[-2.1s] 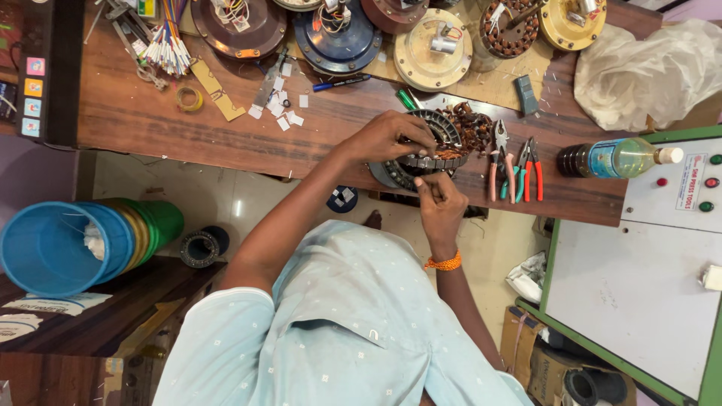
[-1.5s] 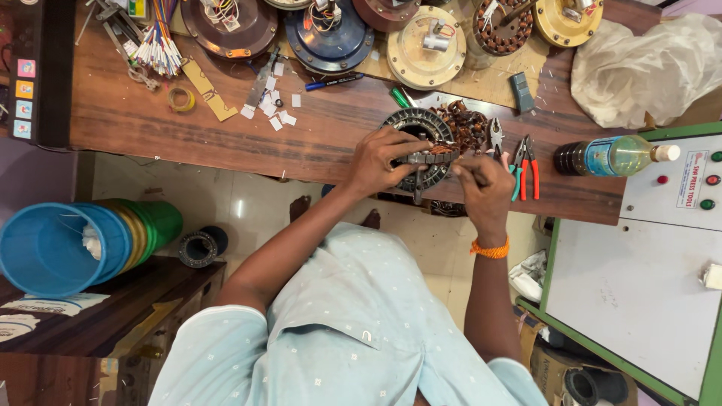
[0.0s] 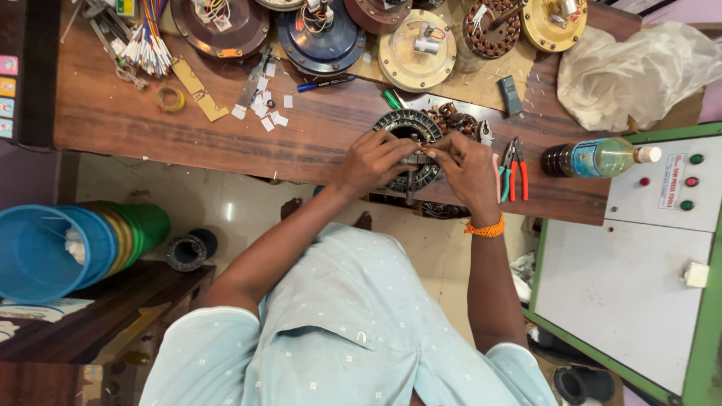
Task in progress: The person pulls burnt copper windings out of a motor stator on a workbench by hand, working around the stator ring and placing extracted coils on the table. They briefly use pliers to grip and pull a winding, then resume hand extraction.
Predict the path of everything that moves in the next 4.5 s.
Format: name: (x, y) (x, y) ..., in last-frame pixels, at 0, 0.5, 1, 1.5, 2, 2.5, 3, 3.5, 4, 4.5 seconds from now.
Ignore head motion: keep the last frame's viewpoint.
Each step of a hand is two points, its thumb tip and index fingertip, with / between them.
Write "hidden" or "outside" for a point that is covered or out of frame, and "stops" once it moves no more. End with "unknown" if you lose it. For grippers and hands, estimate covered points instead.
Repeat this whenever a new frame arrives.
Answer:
motor stator with copper windings and shaft: (413, 158) (400, 111) (396, 88) (409, 83) (386, 54) (379, 55) (383, 54) (390, 63) (407, 72) (416, 57)
left hand: (413, 167)/(415, 145) (406, 109)/(398, 93) (383, 81)/(395, 71) (408, 99)/(424, 64) (384, 69)/(396, 32) (381, 67)/(381, 38) (393, 67)/(392, 42) (390, 49)/(397, 40) (400, 65)/(408, 52) (419, 72)/(418, 41)
right hand: (432, 151)/(436, 148) (411, 86)/(421, 83) (388, 100)/(398, 105) (421, 115)/(423, 116) (407, 87)/(408, 86) (414, 75)/(416, 72) (400, 27)/(407, 28) (389, 62)/(401, 56) (393, 102)/(399, 109) (469, 83)/(469, 80)

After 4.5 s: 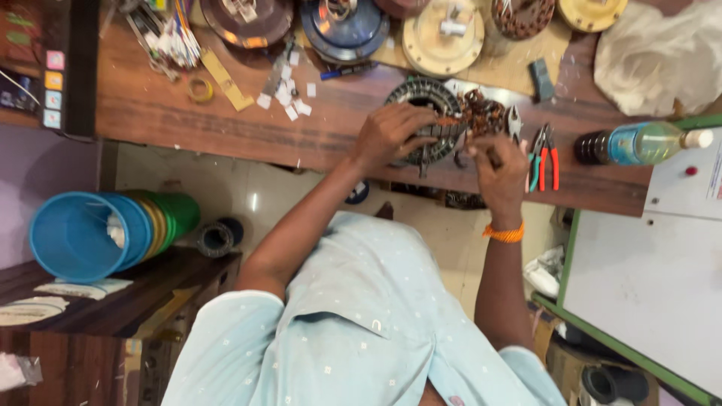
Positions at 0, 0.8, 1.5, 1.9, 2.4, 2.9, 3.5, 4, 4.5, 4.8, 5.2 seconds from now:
motor stator with copper windings and shaft: (430, 130) (408, 117) (397, 118) (409, 126) (411, 132) (412, 133) (414, 139) (416, 139) (421, 151) (431, 156) (423, 148)
left hand: (432, 140)/(431, 118) (415, 103)/(414, 89) (388, 120)/(392, 100) (409, 139)/(407, 113) (422, 142)/(412, 120) (412, 122)/(419, 113) (416, 151)/(421, 121) (422, 150)/(423, 125) (434, 149)/(422, 128) (437, 139)/(439, 129) (414, 141)/(423, 132)
right hand: (477, 147)/(476, 145) (415, 87)/(422, 83) (395, 141)/(396, 144) (445, 136)/(449, 133) (435, 101)/(439, 98) (415, 125)/(424, 121) (429, 158)/(435, 154) (430, 134)/(432, 127) (429, 122)/(434, 116) (436, 136)/(446, 133) (412, 166)/(420, 173)

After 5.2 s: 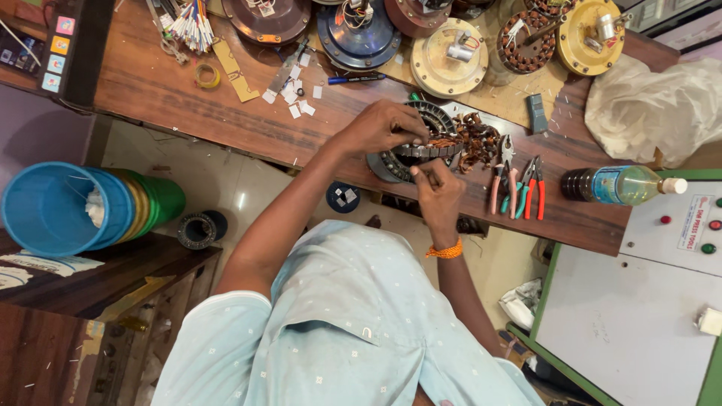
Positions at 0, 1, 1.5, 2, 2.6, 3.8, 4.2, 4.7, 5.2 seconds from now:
motor stator with copper windings and shaft: (428, 151) (430, 163) (430, 161) (430, 163) (433, 158) (436, 170) (434, 175) (437, 171) (445, 173)
left hand: (420, 143)/(430, 135) (441, 166)/(431, 138) (427, 153)/(436, 143) (421, 170)/(431, 146) (441, 171)/(445, 146) (438, 185)/(449, 155) (441, 186)/(446, 163) (448, 163)/(442, 142) (436, 170)/(445, 162)
right hand: (415, 169)/(422, 177) (442, 138)/(445, 133) (432, 161)/(438, 156) (429, 181)/(431, 187) (455, 147)/(461, 148) (445, 189)/(447, 192) (463, 174)/(467, 174) (445, 148)/(457, 144) (438, 188)/(445, 198)

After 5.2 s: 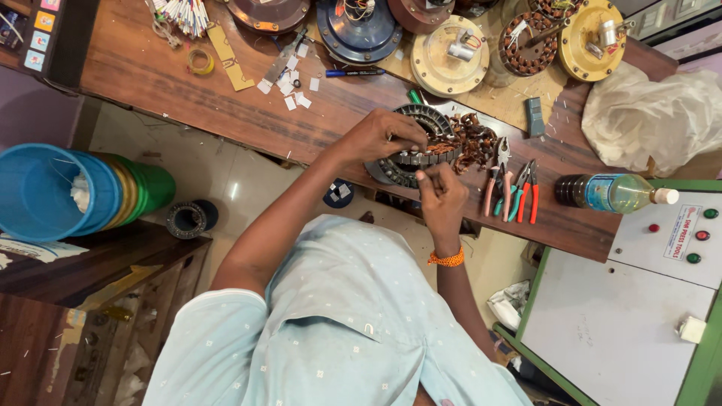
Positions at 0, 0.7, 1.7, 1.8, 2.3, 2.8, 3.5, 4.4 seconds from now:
motor stator with copper windings and shaft: (428, 156) (417, 149) (417, 152) (419, 151) (414, 153) (411, 155) (422, 156) (411, 147)
left hand: (417, 151)/(427, 143) (416, 159)/(427, 135) (402, 146)/(412, 138) (404, 145)/(415, 138) (416, 168)/(425, 136) (415, 167)/(423, 141) (420, 169)/(423, 141) (421, 140)/(418, 115)
right hand: (420, 172)/(427, 182) (447, 151)/(451, 148) (407, 165)/(416, 169) (410, 165)/(416, 172) (429, 171)/(433, 169) (429, 138)/(434, 134) (440, 189)/(439, 187) (420, 126)/(427, 120)

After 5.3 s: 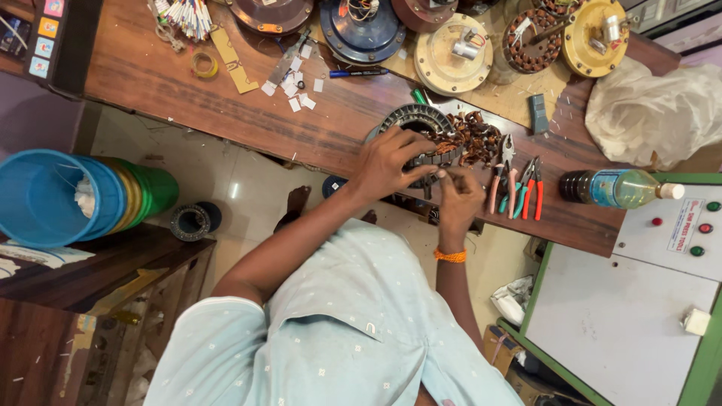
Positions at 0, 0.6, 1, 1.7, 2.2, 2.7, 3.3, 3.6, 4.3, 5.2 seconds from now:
motor stator with copper windings and shaft: (428, 156) (430, 155) (423, 152) (419, 127) (421, 151) (418, 167) (417, 163) (412, 164) (410, 161) (407, 157)
left hand: (433, 170)/(432, 146) (430, 168)/(428, 148) (420, 168)/(415, 137) (427, 134)/(424, 105) (427, 160)/(422, 141) (420, 177)/(422, 157) (425, 162)/(412, 130) (421, 149)/(421, 140) (410, 178)/(416, 144) (422, 161)/(406, 131)
right hand: (440, 171)/(443, 175) (458, 148)/(464, 149) (429, 180)/(432, 182) (448, 147)/(445, 146) (458, 162)/(458, 161) (446, 158)/(448, 154) (423, 142)/(428, 136) (421, 143)/(434, 141) (419, 176)/(420, 189) (422, 134)/(425, 128)

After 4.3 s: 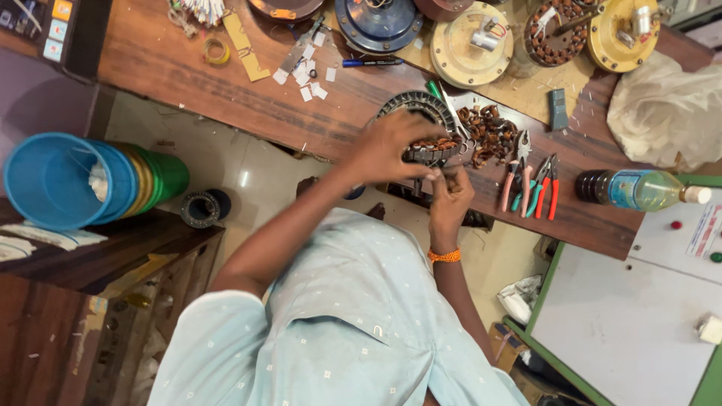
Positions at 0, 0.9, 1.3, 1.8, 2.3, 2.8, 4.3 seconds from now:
left hand: (429, 170)/(436, 135) (442, 153)/(427, 120) (432, 138)/(435, 130) (420, 141)/(431, 134) (435, 174)/(438, 150) (440, 157)/(440, 135) (427, 154)/(433, 144)
right hand: (436, 169)/(437, 183) (443, 124)/(447, 118) (437, 134)/(447, 128) (426, 168)/(431, 172) (454, 180)/(454, 181) (470, 142)/(473, 137) (430, 175)/(434, 181)

